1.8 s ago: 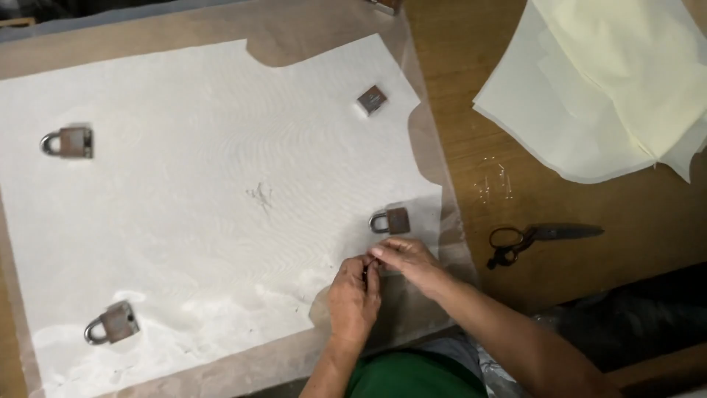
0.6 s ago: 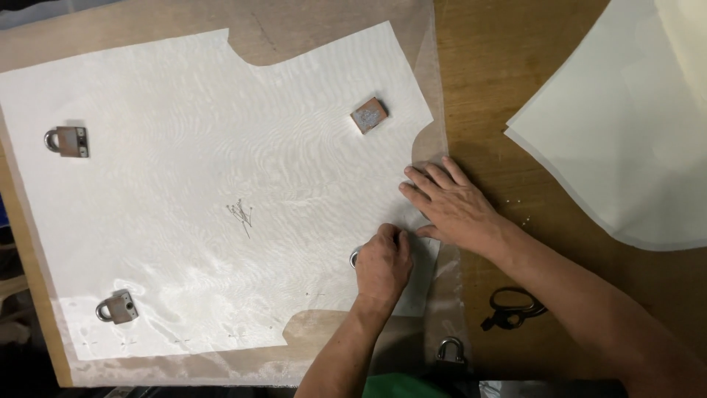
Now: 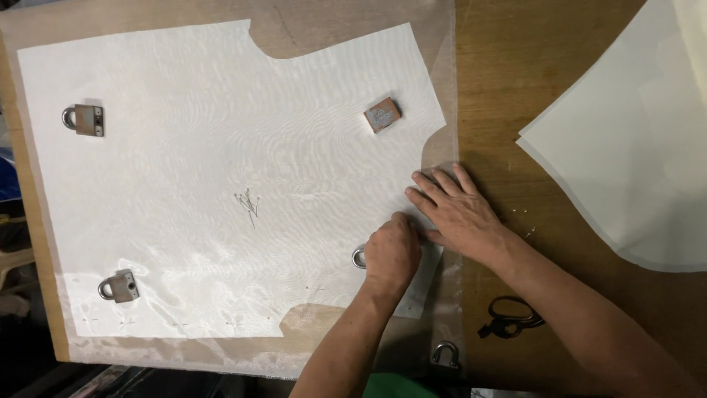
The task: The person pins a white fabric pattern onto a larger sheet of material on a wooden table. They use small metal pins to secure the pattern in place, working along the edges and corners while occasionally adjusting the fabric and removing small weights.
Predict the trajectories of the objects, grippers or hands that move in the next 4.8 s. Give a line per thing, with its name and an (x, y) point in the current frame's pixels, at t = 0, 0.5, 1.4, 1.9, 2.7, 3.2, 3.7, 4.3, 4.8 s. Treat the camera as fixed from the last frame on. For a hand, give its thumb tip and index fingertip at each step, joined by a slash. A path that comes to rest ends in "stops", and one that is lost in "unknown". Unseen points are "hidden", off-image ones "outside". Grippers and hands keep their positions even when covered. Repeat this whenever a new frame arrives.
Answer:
left hand: (409, 229)/(404, 235) (409, 229)/(409, 231) (309, 251)/(310, 254) (248, 219)/(244, 220) (408, 252)/(409, 245) (411, 252)/(413, 241) (397, 219)/(397, 222) (407, 208)/(412, 215) (397, 232)/(394, 234)
right hand: (427, 231)/(409, 191) (424, 234)/(417, 203) (413, 248)/(407, 215) (419, 238)/(411, 210) (419, 238)/(417, 193) (423, 238)/(415, 192) (418, 227)/(414, 206) (408, 227)/(405, 224) (412, 216)/(422, 221)

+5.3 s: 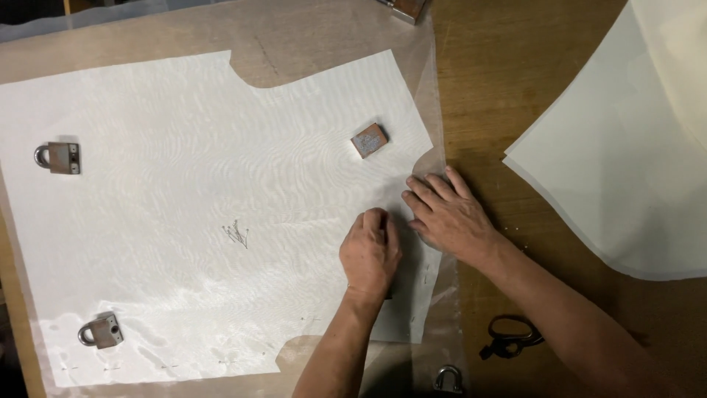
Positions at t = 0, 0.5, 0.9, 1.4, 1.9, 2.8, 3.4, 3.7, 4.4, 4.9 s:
left hand: (388, 222)/(383, 220) (388, 221)/(384, 223) (392, 217)/(388, 223) (395, 215)/(392, 214) (393, 207)/(390, 212) (241, 237)/(247, 240) (341, 221)/(347, 217) (376, 224)/(375, 225) (356, 226)/(358, 242) (328, 266)/(329, 275)
right hand: (407, 221)/(405, 195) (406, 220)/(403, 193) (406, 221)/(405, 193) (404, 211)/(402, 186) (404, 211)/(399, 187) (404, 228)/(395, 193) (380, 232)/(370, 207) (388, 225)/(381, 220) (406, 192)/(407, 158) (402, 136)/(363, 132)

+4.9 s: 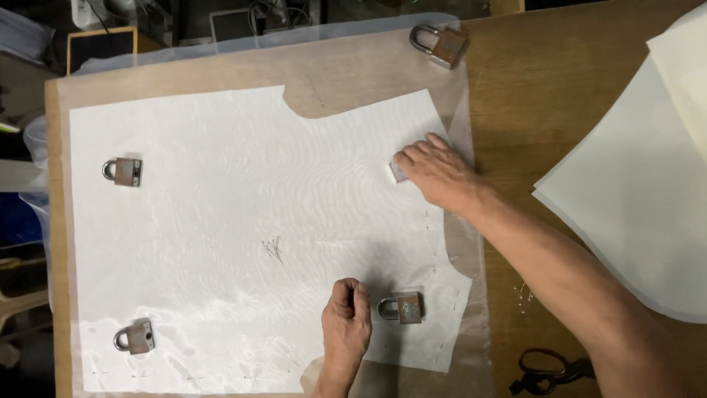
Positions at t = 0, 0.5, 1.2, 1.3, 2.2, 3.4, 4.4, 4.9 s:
small rusty metal block weight: (402, 168) (395, 181) stops
left hand: (360, 287)/(361, 296) (355, 305)/(356, 315) outside outside (420, 230)/(418, 233) (374, 301)/(374, 300) outside outside
right hand: (435, 167)/(397, 162) (402, 193)/(392, 160) outside outside (471, 227)/(466, 207) (435, 223)/(431, 204) outside unknown

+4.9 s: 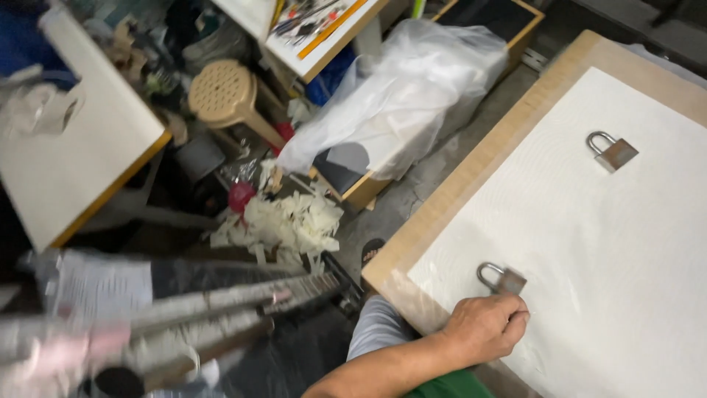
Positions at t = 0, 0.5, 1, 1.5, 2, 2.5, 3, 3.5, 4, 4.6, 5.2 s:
large sheer fabric sheet: (591, 232) (591, 232) (591, 232) (591, 232) (591, 232) (632, 299) (646, 307) (657, 303) (673, 303) stops
left hand: (523, 317)/(522, 316) (460, 259)/(456, 266) (466, 242)/(459, 247) (462, 186)/(455, 189) (512, 177)/(508, 178) outside outside/(698, 80) outside outside outside outside

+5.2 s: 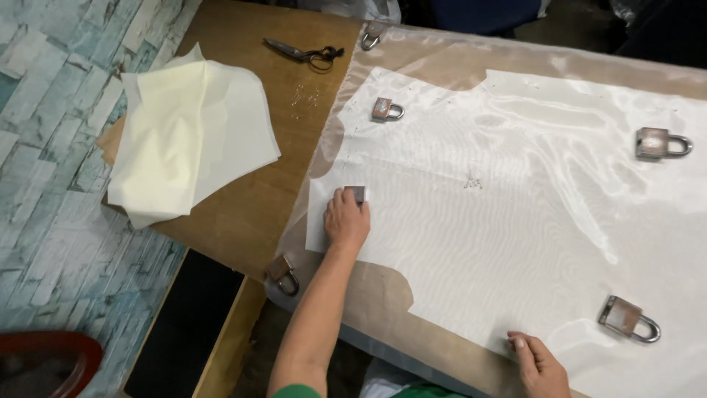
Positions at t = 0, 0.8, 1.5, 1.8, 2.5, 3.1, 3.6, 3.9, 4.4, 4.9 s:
small rusty metal block weight: (353, 196) (261, 197) stops
rusty padlock with silver shackle: (661, 144) (661, 144) (661, 144) (661, 144) (658, 146) outside (632, 315) (621, 314) (647, 335) (656, 343)
rusty padlock with silver shackle: (627, 318) (627, 318) (627, 318) (627, 318) (627, 318) (627, 318) (621, 321) (614, 320) (637, 339) (645, 345)
left hand: (366, 203)/(352, 194) (267, 193)/(253, 194) (421, 269)/(423, 245) (458, 281)/(460, 273) (455, 256)/(453, 250) (450, 258)/(449, 254) (452, 259)/(451, 255) (467, 272)/(468, 268) (472, 275)/(471, 276) (471, 278)/(470, 278)
right hand: (519, 340)/(507, 340) (525, 338)/(509, 341) (495, 297)/(483, 295) (462, 271)/(451, 273) (669, 162)/(662, 129) (693, 193)/outside (615, 330)/(633, 298) (608, 331)/(623, 295) (630, 348)/(656, 319) (637, 356)/(662, 330)

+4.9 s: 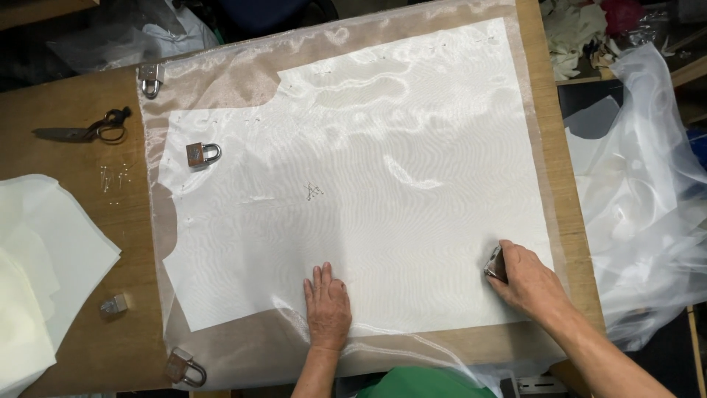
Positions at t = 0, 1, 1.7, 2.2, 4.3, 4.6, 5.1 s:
rusty padlock with silver shackle: (499, 263) (407, 277) (118, 260) (111, 254) stops
rusty padlock with silver shackle: (495, 268) (413, 278) (124, 265) (114, 257) stops
brown rusty padlock: (183, 368) (183, 368) (183, 368) (183, 368) (129, 364) stops
left hand: (340, 285)/(340, 285) (212, 312)/(212, 309) (104, 339)/(106, 337) (115, 341)/(108, 332) (127, 364)/(104, 358) (192, 359)/(163, 342) (206, 348)/(173, 332)
right hand: (491, 281)/(501, 247) (402, 291)/(419, 274) (127, 273)/(115, 249) (158, 291)/(151, 266) unknown

